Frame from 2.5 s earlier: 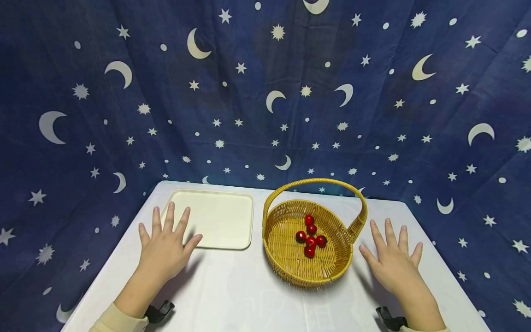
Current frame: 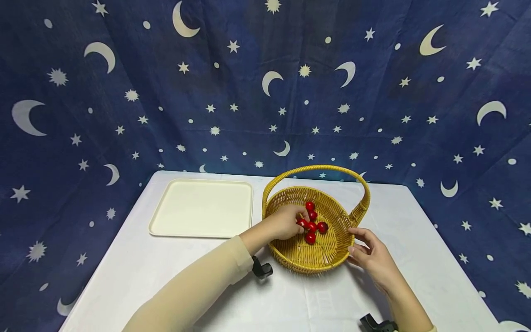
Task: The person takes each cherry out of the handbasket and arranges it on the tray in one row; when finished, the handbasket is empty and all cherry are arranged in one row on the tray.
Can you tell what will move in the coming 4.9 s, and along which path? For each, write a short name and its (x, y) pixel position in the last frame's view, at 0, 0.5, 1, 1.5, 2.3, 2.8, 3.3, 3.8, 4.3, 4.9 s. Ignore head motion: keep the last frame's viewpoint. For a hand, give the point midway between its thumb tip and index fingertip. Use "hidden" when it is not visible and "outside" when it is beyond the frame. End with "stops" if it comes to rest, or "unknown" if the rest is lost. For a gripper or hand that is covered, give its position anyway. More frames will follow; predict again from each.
red cherry: (302, 224) (273, 233) (190, 204) (172, 203) stops
red cherry: (310, 238) (310, 238) (310, 238) (310, 238) (310, 238) (310, 238) (310, 238) (310, 238) (309, 239) (296, 231)
left hand: (307, 229) (278, 238) (194, 207) (173, 203) (192, 197) (252, 221) (306, 234) (315, 240) (314, 242) (303, 237)

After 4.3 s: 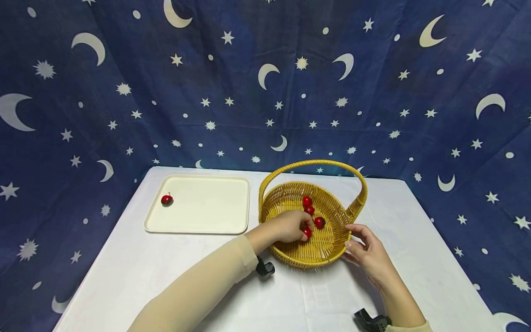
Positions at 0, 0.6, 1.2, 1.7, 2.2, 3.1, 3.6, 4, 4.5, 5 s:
red cherry: (306, 234) (292, 227) (211, 213) (184, 200) stops
left hand: (311, 238) (300, 233) (215, 216) (188, 203) (186, 203) (196, 198) (251, 224) (299, 228) (309, 223) (309, 225)

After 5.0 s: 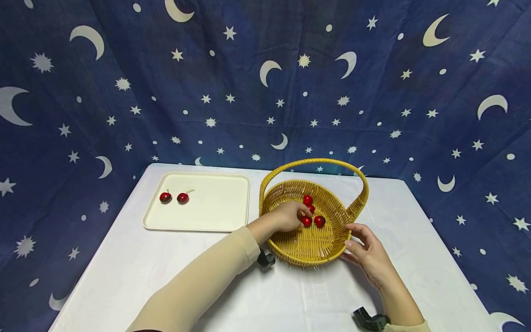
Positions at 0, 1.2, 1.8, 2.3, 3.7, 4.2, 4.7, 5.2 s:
red cherry: (307, 221) (310, 220) (286, 223) (222, 200) (201, 199) stops
left hand: (309, 224) (316, 223) (294, 224) (228, 201) (199, 199) (198, 197) (189, 181) (256, 211)

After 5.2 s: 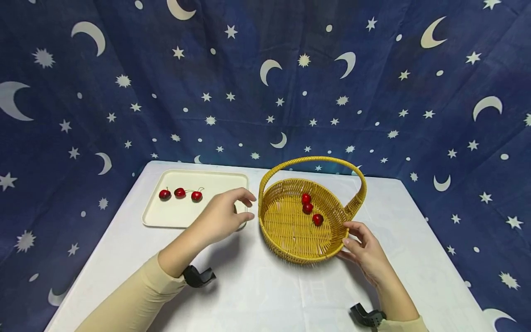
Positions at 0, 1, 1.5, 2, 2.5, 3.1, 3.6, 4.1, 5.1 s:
red cherry: (318, 219) (318, 219) (315, 230) (311, 225) (302, 222) (235, 222) (214, 200) (215, 204) (215, 197)
left hand: (255, 209) (318, 223) (318, 231) (314, 230) (307, 227) (240, 226) (219, 202) (219, 206) (216, 198)

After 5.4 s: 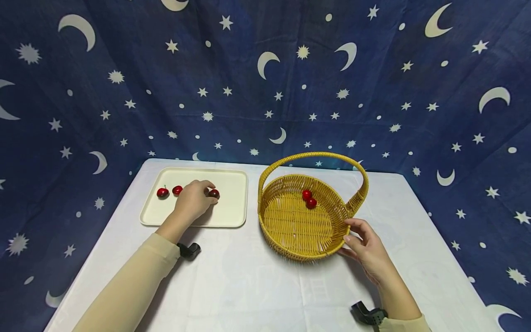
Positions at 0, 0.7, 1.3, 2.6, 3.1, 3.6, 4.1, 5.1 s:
red cherry: (311, 203) (311, 203) (311, 203) (311, 203) (310, 218) (312, 229) (307, 221) (225, 196)
left hand: (215, 195) (213, 189) (262, 221) (314, 206) (314, 214) (316, 233) (311, 226) (230, 198)

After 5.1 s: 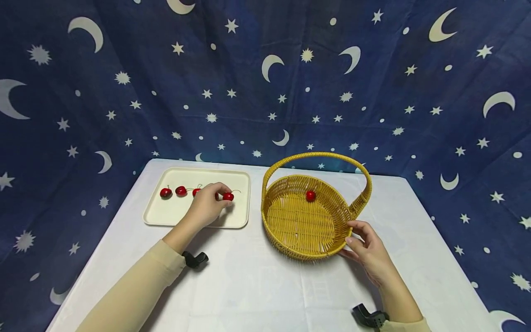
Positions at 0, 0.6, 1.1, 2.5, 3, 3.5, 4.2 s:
red cherry: (310, 196) (310, 196) (310, 196) (310, 196) (311, 196) (312, 196) (311, 219)
left hand: (233, 199) (233, 197) (231, 197) (317, 202) (324, 190) (316, 195) (315, 220)

